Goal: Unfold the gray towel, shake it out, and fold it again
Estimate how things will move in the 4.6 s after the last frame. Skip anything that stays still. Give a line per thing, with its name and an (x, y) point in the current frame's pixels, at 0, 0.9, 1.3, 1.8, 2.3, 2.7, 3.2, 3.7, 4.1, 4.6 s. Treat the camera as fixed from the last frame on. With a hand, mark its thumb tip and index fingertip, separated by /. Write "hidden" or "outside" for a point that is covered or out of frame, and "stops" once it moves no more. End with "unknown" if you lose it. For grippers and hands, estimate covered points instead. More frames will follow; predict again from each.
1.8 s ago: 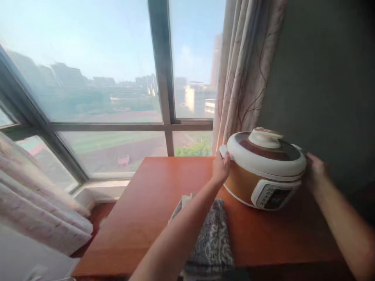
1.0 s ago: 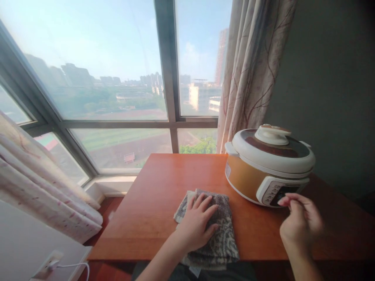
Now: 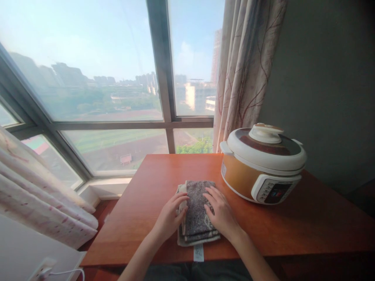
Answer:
gray patterned towel: (198, 212) (198, 211) (198, 210) (198, 210) (201, 211) (196, 207) (195, 186) (186, 178) (187, 181) (189, 181)
left hand: (185, 207)/(190, 200) (178, 233)/(191, 212) (179, 236)/(185, 226) (178, 231)/(194, 221) (189, 204)/(191, 205) (178, 174)/(179, 175) (146, 141)/(146, 141) (136, 137)/(136, 138) (140, 143)/(140, 144) (138, 141)/(139, 143)
right hand: (209, 205)/(202, 195) (208, 219)/(203, 220) (206, 227)/(199, 226) (207, 223)/(201, 223) (183, 244)/(184, 231) (217, 213)/(213, 213) (249, 148)/(250, 140) (239, 137)/(239, 137) (237, 139)/(237, 139) (236, 140)/(237, 137)

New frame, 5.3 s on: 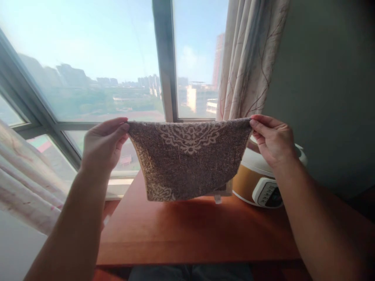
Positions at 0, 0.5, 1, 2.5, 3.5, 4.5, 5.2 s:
gray patterned towel: (189, 160) (188, 157) (187, 159) (190, 172) (203, 187) (204, 204) (194, 192)
left hand: (130, 127)/(123, 119) (131, 122)/(126, 115) (137, 123)/(136, 122) (192, 129)/(183, 123) (176, 121)/(174, 112) (179, 129)/(178, 123) (177, 161)/(181, 161)
right hand: (249, 122)/(253, 118) (251, 115)/(248, 112) (237, 119)/(239, 121) (203, 156)/(200, 145) (232, 120)/(229, 120) (221, 126)/(220, 129) (207, 160)/(206, 160)

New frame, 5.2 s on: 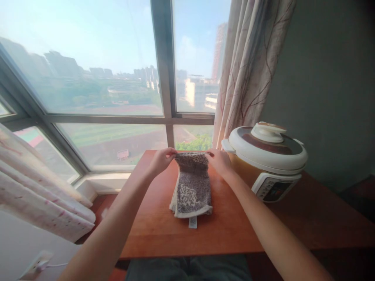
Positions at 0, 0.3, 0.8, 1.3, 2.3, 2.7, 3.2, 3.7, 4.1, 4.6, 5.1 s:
gray patterned towel: (192, 187) (193, 194) (194, 195) (194, 195) (195, 197) (194, 198) (195, 196) (194, 197) (192, 199) (196, 208) (197, 215)
left hand: (175, 155)/(179, 155) (175, 187)/(179, 187) (175, 197)/(178, 197) (177, 196)/(180, 196) (174, 201)/(180, 202) (173, 220)/(176, 205) (174, 213)/(175, 198) (164, 210)/(170, 202) (188, 193)/(189, 180) (189, 209)/(191, 192) (184, 197)/(185, 191)
right hand: (206, 155)/(205, 155) (213, 192)/(211, 191) (211, 215)/(208, 208) (209, 202)/(213, 205) (220, 205)/(208, 198) (216, 218)/(205, 209) (184, 211)/(178, 207) (181, 222)/(176, 216) (199, 192)/(196, 181) (203, 206)/(198, 193) (214, 190)/(209, 186)

